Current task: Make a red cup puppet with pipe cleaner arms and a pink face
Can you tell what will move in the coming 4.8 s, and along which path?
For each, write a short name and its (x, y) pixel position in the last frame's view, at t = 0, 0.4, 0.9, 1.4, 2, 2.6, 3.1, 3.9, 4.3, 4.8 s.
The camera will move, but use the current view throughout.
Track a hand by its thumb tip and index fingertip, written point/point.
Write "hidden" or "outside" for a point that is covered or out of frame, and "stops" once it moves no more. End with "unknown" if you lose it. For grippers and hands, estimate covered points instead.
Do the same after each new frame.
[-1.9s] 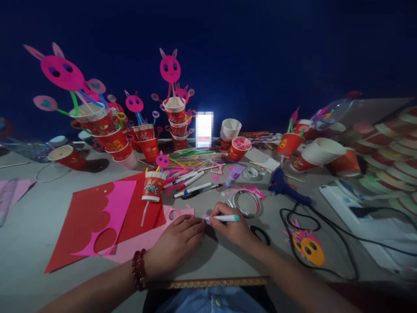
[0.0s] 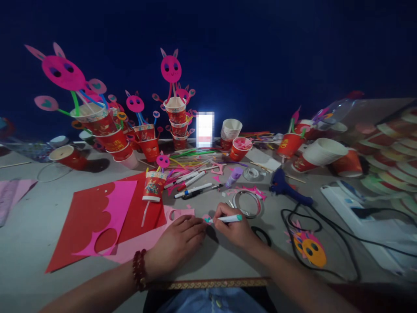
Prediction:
white marker with teal ends: (227, 218) (228, 217) (234, 216) (245, 215) (240, 221) (239, 221) (240, 222) (242, 222) (241, 223) (238, 222)
left hand: (201, 241)/(208, 235) (200, 241)/(207, 235) (201, 241)/(207, 237) (205, 249)/(211, 245) (212, 242)/(217, 238) stops
right hand: (216, 219)/(219, 223) (217, 217)/(220, 221) (219, 213)/(222, 220) (229, 213)/(234, 219) (227, 218)/(229, 224) (226, 219)/(228, 224) (228, 219)/(230, 225) (228, 217)/(231, 223) (228, 218)/(230, 224) (226, 220)/(227, 225)

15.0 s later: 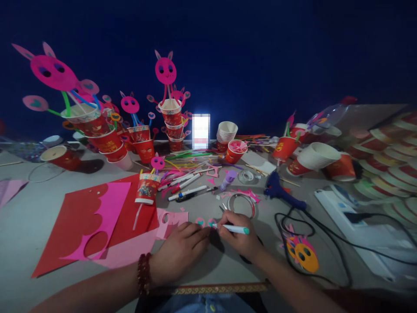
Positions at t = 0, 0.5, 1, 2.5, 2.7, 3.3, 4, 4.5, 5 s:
white marker with teal ends: (234, 229) (232, 229) (242, 225) (230, 241) (223, 257) (219, 281) (195, 186) (192, 191) (192, 191)
left hand: (205, 246)/(211, 240) (205, 245)/(210, 240) (206, 243)/(212, 239) (214, 253)/(216, 235) (211, 260)/(205, 246) (200, 275)/(199, 282) (188, 190)/(188, 191) (202, 226)/(204, 217) (196, 226)/(201, 222)
right hand: (220, 224)/(222, 231) (220, 225)/(222, 231) (227, 216)/(227, 221) (223, 235)/(223, 243) (221, 261)/(211, 256) (199, 288)/(215, 284) (228, 230)/(225, 224) (227, 231)/(220, 231) (221, 224)/(211, 220)

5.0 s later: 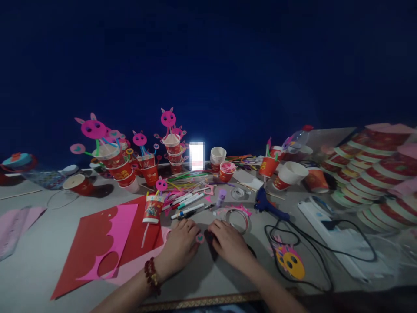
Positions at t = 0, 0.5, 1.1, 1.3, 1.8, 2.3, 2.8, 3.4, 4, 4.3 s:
left hand: (196, 241)/(200, 236) (205, 236)/(208, 237) (209, 234)/(203, 239) (210, 234)/(205, 238) (200, 236)/(201, 233) (195, 238)/(199, 237) (194, 240)/(200, 237) (191, 243)/(195, 236) (191, 244)/(197, 244) (194, 246)/(199, 242)
right hand: (218, 237)/(209, 235) (211, 237)/(211, 241) (212, 235)/(212, 234) (210, 235)/(214, 239) (215, 237)/(216, 240) (215, 234)/(215, 235) (209, 238)/(202, 240) (201, 237)/(196, 241) (237, 228)/(233, 227) (239, 231)/(235, 232)

